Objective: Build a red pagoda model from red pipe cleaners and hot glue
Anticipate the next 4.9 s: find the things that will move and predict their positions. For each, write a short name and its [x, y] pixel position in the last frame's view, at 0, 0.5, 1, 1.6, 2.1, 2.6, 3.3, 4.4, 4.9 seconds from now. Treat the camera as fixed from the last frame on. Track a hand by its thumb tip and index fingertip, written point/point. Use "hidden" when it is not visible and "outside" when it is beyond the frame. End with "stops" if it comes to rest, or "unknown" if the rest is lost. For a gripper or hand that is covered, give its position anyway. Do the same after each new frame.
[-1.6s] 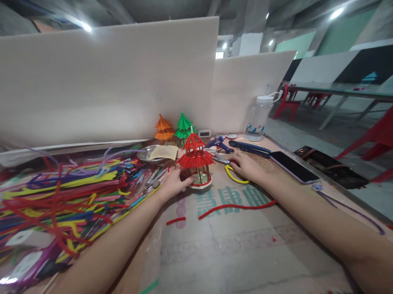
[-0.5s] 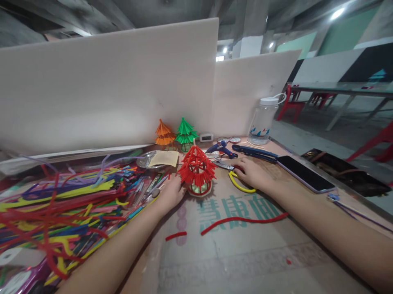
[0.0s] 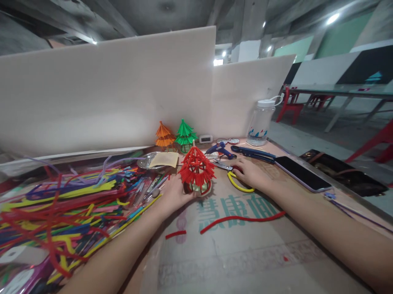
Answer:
long red pipe cleaner: [243, 218] [243, 218] [243, 218] [243, 218] [243, 218] [244, 201] [202, 154] [209, 142] [233, 189]
short red pipe cleaner piece: [176, 234] [176, 234] [176, 234] [180, 236] [185, 238] [188, 233] stops
left hand: [200, 191]/[196, 176] [183, 184]/[188, 180] unknown
right hand: [233, 170]/[229, 166] [233, 169]/[229, 166] [233, 170]/[229, 166] [234, 169]/[229, 166] [234, 169]/[229, 165] [236, 158]/[234, 161] [210, 154]/[203, 155] [256, 135]/[247, 141] [229, 146]/[225, 155]

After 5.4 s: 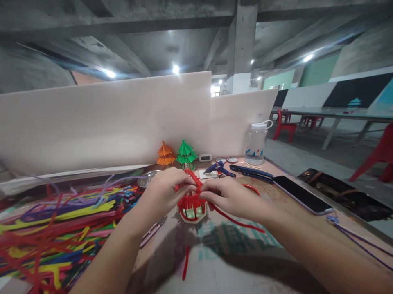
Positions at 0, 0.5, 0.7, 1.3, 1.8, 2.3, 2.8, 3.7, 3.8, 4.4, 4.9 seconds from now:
long red pipe cleaner: [223, 215] [231, 221] [229, 218] [231, 219] [240, 216] [237, 221] [239, 223] [227, 222] [241, 223] [243, 238] [261, 221]
left hand: [194, 185]/[194, 190] [180, 166]/[184, 164] [186, 169]/[189, 169] [191, 171]/[194, 172] [179, 165]/[177, 162] [182, 170]/[186, 168] [185, 169]/[189, 170] [190, 172]/[192, 173] [188, 169]/[187, 172] [190, 173]/[192, 170] [193, 174]/[194, 173]
right hand: [200, 194]/[203, 203] [203, 185]/[211, 195] [201, 185]/[208, 196] [200, 176]/[208, 185] [206, 171]/[217, 181] [203, 178]/[210, 186] [202, 179]/[211, 189] [199, 181]/[205, 190] [201, 178]/[205, 187] [200, 184]/[207, 194] [212, 171]/[219, 181]

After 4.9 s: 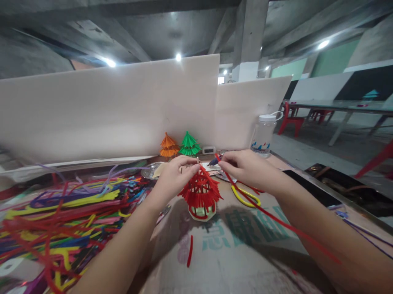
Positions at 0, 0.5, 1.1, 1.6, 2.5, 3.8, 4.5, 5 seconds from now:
red pipe-cleaner pagoda: [201, 192] [201, 191] [200, 191] [195, 190] [190, 188] [191, 189] [192, 189] [195, 190]
long red pipe cleaner: [270, 215] [241, 211] stops
blue hot glue gun: [214, 162] [222, 161] [222, 159] [236, 153] [229, 171] [227, 177] [228, 176] [229, 173]
left hand: [199, 166]/[199, 164] [196, 162]/[199, 162] [196, 163]/[198, 165] [191, 160]/[192, 162] [189, 160]/[190, 163] [190, 161]/[191, 163] stops
right hand: [219, 163]/[226, 173] [229, 162]/[232, 165] [223, 165]/[225, 163] [227, 164]/[222, 160] [222, 181]/[224, 182] [217, 188]/[225, 184] [220, 186]/[228, 184] [219, 182]/[225, 180]

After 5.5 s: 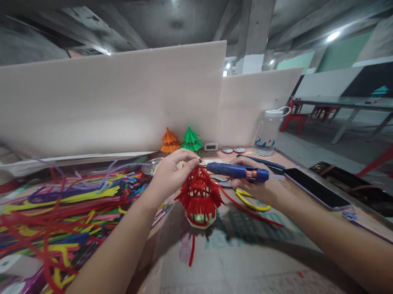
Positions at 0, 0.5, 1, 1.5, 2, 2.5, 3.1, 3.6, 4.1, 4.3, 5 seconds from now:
long red pipe cleaner: [247, 212] [247, 212] [247, 212] [247, 212] [247, 212] [247, 212] [247, 212] [247, 212] [247, 212] [247, 212] [237, 180]
blue hot glue gun: [237, 171] [237, 171] [237, 171] [237, 172] [237, 174] [238, 175] [242, 170] [228, 150] [225, 156] stops
right hand: [225, 182]/[231, 176] [225, 180]/[231, 174] [225, 181]/[231, 174] [225, 182]/[232, 176] [224, 184]/[230, 175] [223, 184]/[230, 177] [232, 181]/[232, 171] [226, 156]/[227, 155] [230, 164]/[231, 156] [235, 161]/[235, 162] [238, 181]/[241, 185]

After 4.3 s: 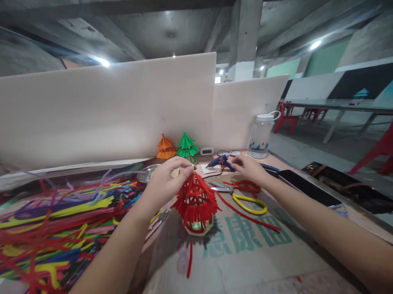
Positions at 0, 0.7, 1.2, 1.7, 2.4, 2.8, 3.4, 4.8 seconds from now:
long red pipe cleaner: [243, 216] [231, 185] [208, 186] [201, 193] [233, 228] [239, 237] [247, 242] [221, 240]
left hand: [193, 168]/[194, 172] [191, 166]/[193, 168] [193, 169]/[193, 174] [195, 171]/[195, 175] [187, 161]/[189, 160] [192, 168]/[192, 171] stops
right hand: [230, 165]/[230, 166] [233, 186]/[236, 190] [215, 192]/[219, 196] [208, 194]/[212, 203] [205, 180]/[212, 189] [205, 191]/[213, 201] [206, 189]/[216, 199] [203, 189]/[217, 199]

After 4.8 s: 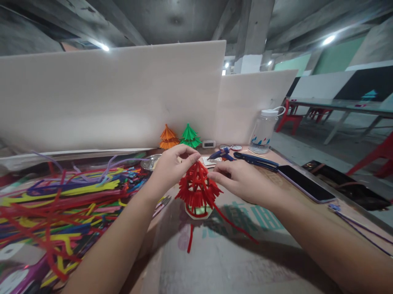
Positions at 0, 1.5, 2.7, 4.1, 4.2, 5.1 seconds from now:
left hand: [200, 155]/[198, 159] [201, 165]/[201, 166] [204, 165]/[199, 164] [201, 166]/[201, 167] [201, 166]/[201, 167] [205, 168]/[205, 169]
right hand: [207, 175]/[219, 185] [206, 191]/[217, 199] [217, 167]/[222, 174] [207, 195]/[214, 204] [207, 196]/[215, 205] [207, 199]/[216, 207]

